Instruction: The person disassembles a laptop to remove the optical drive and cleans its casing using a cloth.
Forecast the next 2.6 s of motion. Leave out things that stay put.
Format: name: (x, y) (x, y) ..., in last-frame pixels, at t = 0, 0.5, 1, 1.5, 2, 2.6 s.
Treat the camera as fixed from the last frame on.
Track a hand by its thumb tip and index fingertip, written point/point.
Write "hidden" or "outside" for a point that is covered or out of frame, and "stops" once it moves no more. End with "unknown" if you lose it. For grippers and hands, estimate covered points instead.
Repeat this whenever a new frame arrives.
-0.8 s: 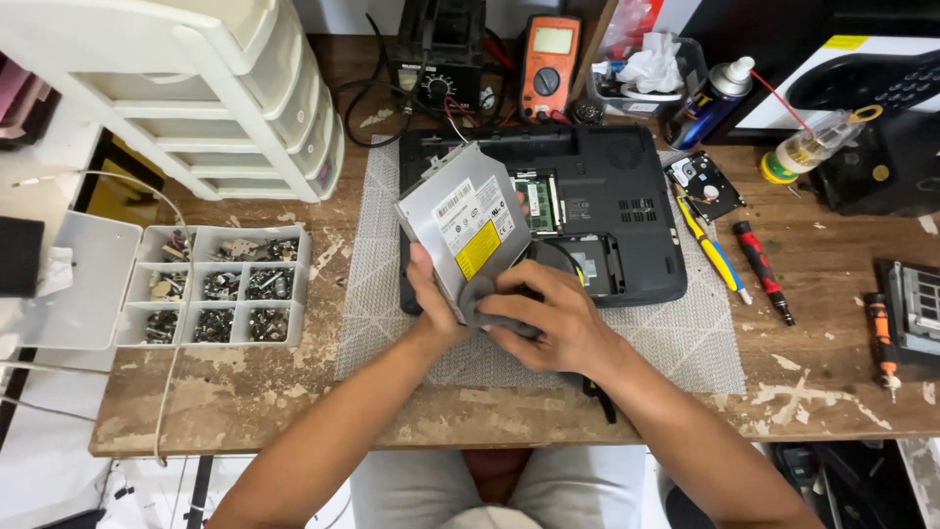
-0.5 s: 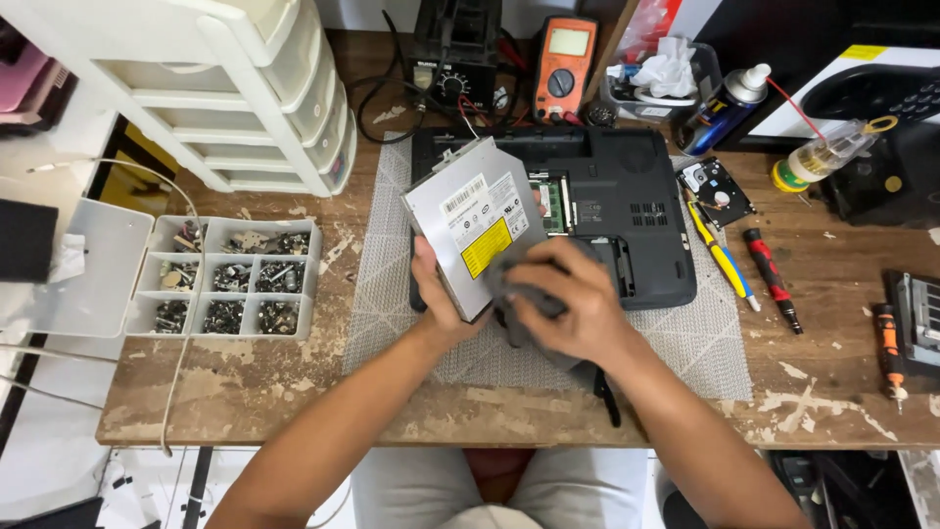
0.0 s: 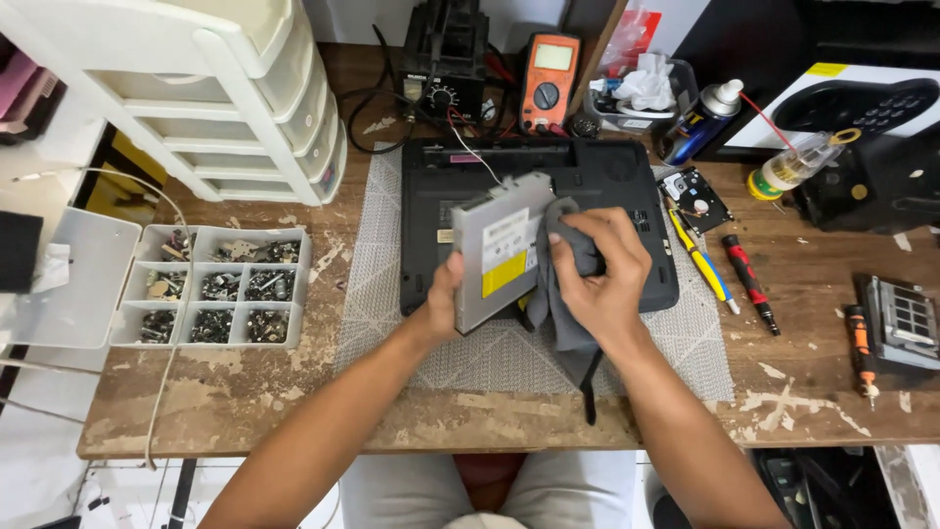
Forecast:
silver optical drive with yellow label: (501, 250) (514, 251) (512, 255) (482, 238) (511, 248) (498, 239)
dark gray cleaning cloth: (566, 279) (537, 293) (536, 287) (555, 283) (532, 289) (513, 297)
left hand: (450, 256)/(511, 220) (504, 273)/(548, 242) (515, 284)/(561, 237) (437, 234)/(505, 191) (488, 269)/(541, 237) (446, 255)/(523, 220)
right hand: (560, 229)/(561, 215) (518, 272)/(519, 258) (538, 251)/(534, 233) (541, 227)/(537, 210) (512, 270)/(510, 250) (494, 296)/(486, 282)

